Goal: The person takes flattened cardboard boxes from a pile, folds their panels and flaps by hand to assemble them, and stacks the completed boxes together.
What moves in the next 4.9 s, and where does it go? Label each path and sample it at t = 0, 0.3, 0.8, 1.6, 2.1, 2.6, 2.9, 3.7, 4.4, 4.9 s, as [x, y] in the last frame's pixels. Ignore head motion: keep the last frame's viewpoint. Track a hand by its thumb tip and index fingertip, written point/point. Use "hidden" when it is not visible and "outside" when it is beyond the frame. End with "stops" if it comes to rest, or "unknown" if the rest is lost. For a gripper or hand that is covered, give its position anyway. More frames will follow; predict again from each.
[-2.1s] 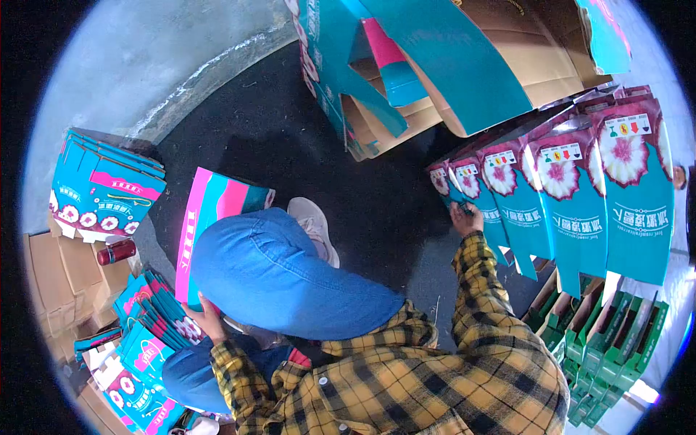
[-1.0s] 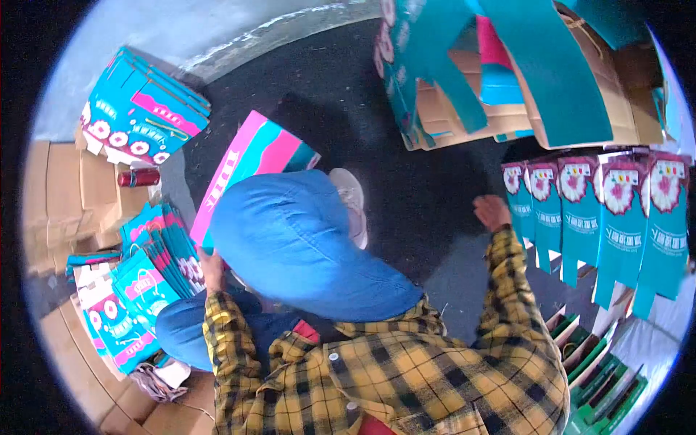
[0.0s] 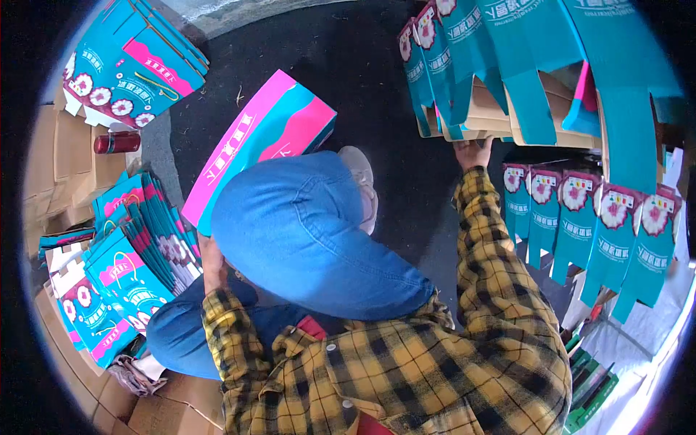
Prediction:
teal and pink printed cardboard box: [261, 136] hidden hidden [271, 116] [269, 116] [272, 115] [272, 119] [278, 122] [287, 111] [386, 80]
stack of nested teal boxes: [533, 60] [533, 71] [541, 113] [534, 246] [541, 252] [540, 244] [538, 249] [536, 249] [567, 237] [567, 237]
right hand: [493, 133]/[469, 125] [457, 133]/[460, 124] [476, 168]/[468, 162] [457, 267]/[452, 262] [404, 255]/[401, 250] [394, 235]/[393, 230] [438, 238]/[439, 234] [429, 229]/[431, 226] [324, 42]/[348, 51] [451, 98]/[459, 107]

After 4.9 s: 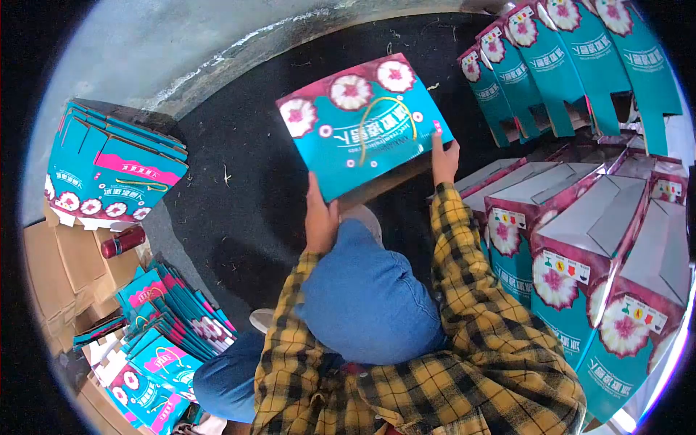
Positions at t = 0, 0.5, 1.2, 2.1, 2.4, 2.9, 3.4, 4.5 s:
teal and pink printed cardboard box: [364, 128] [394, 102] [443, 91] [439, 105] stops
teal and pink printed cardboard box: [172, 368] [172, 368] [172, 368] [172, 368] [172, 368] [172, 368] [172, 368] [189, 371]
stack of nested teal boxes: [571, 272] [571, 272] [571, 272] [562, 254] [558, 257] [565, 255] [598, 303] [598, 303]
left hand: [336, 197]/[308, 170] [338, 209]/[318, 180] [232, 330]/[207, 311] [254, 341]/[235, 320] [251, 333]/[234, 314] [247, 339]/[230, 321] [239, 404]/[203, 408] [226, 374]/[229, 362]
right hand: [434, 131]/[445, 135] [344, 140]/[357, 103] [387, 124]/[401, 100] [430, 240]/[439, 223] [437, 241]/[444, 225] [445, 235]/[453, 217] [407, 233]/[402, 220] [265, 356]/[238, 353]

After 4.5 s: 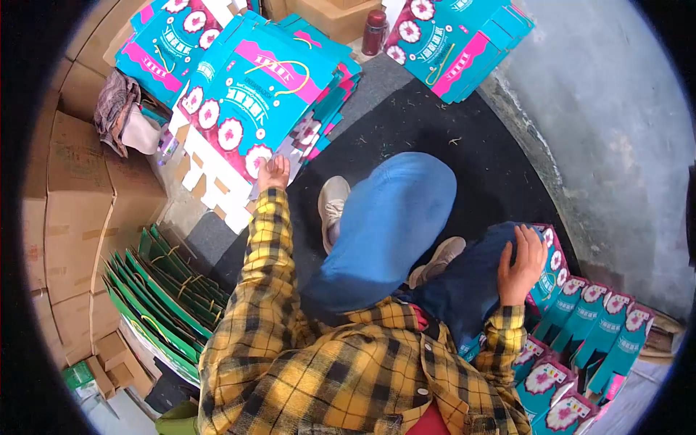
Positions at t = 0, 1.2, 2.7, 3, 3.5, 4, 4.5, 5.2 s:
teal and pink printed cardboard box: [248, 100] outside [514, 206] [511, 195] [526, 206] [526, 210] [525, 218] [522, 209]
left hand: [259, 153]/[272, 156] [356, 63]/[357, 93] [502, 243]/[508, 154] [476, 191]/[494, 149] [453, 215]/[505, 190] [454, 228]/[500, 207] [466, 261]/[481, 227] [487, 269]/[499, 245]
right hand: [512, 242]/[520, 225] [531, 256]/[539, 243] [549, 181]/[538, 178] [555, 184]/[546, 182] [570, 196]/[582, 181] [580, 166]/[576, 168] [549, 182]/[551, 184] [554, 184]/[549, 176]

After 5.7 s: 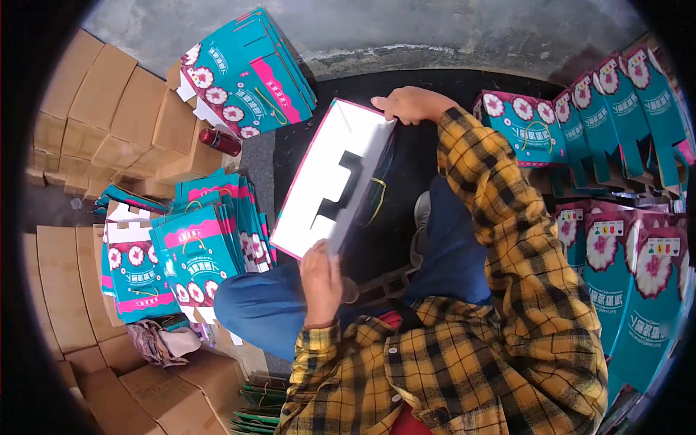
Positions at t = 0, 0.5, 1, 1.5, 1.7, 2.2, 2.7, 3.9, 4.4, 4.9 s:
teal and pink printed cardboard box: [335, 179] [328, 177] [327, 178] [334, 194] [350, 204] [298, 163] [345, 195] stops
left hand: [334, 256]/[324, 240] [343, 234]/[319, 212] [346, 234]/[326, 213] [268, 246]/[282, 232] [286, 239]/[304, 229] [262, 247]/[264, 229] [302, 244]/[296, 231] [282, 241]/[297, 232] [324, 234]/[292, 221] [323, 235]/[299, 225]
right hand: [376, 101]/[398, 119] [368, 183]/[341, 157] [366, 179]/[351, 156] [372, 86]/[375, 109] [372, 122]/[369, 133] [390, 81]/[377, 98] [394, 137]/[395, 143] [376, 132]/[377, 107] [391, 153]/[387, 127] [396, 184]/[393, 164]

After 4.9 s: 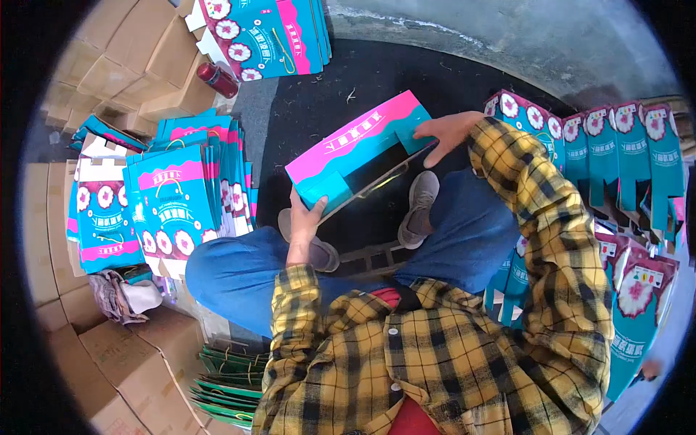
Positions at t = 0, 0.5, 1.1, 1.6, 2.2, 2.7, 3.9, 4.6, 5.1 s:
teal and pink printed cardboard box: [361, 154] [367, 153] [391, 145] [530, 115] [554, 123] [556, 125] [548, 123] stops
teal and pink printed cardboard box: [174, 209] [174, 209] [174, 209] [174, 209] [174, 209] [174, 209] [173, 224] [169, 224] [127, 237]
left hand: [324, 195]/[298, 179] [319, 183]/[313, 185] [334, 180]/[330, 177] [475, 130]/[468, 104] [505, 156]/[513, 128] [394, 198]/[397, 164] [217, 240]/[218, 236] [197, 251]/[204, 242] [156, 247]/[168, 248]
right hand: [420, 155]/[414, 135] [413, 120]/[423, 98] [432, 124]/[444, 112] [568, 167]/[570, 166] [531, 140]/[548, 131] [524, 133]/[542, 117] [385, 174]/[380, 154] [377, 173]/[369, 156] [392, 173]/[385, 152]

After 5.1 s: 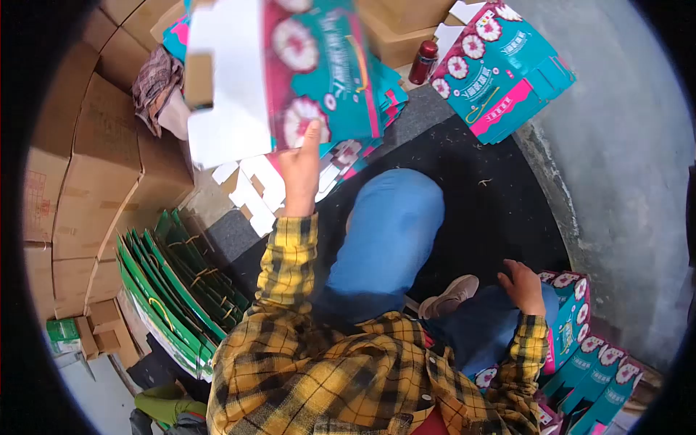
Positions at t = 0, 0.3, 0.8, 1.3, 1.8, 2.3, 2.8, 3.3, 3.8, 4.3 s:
teal and pink printed cardboard box: [288, 76] [526, 95] [542, 213] [533, 208] [540, 220] [546, 229] [543, 233] [542, 228] [543, 214] [520, 198]
left hand: [315, 124]/[320, 138] [476, 106]/[473, 89] [517, 173]/[515, 161] [511, 245]/[530, 182] [525, 219]/[545, 185] [496, 244]/[531, 228] [502, 269]/[517, 245] [515, 255]/[535, 241] [498, 254]/[515, 243] [495, 190]/[509, 170]
right hand: [501, 273]/[508, 258] [522, 276]/[529, 263] [580, 266]/[571, 255] [568, 226]/[555, 224] [572, 212]/[559, 210] [586, 221]/[575, 221] [580, 224]/[572, 229] [578, 225]/[571, 224] [605, 228]/[592, 221] [564, 227]/[560, 215]

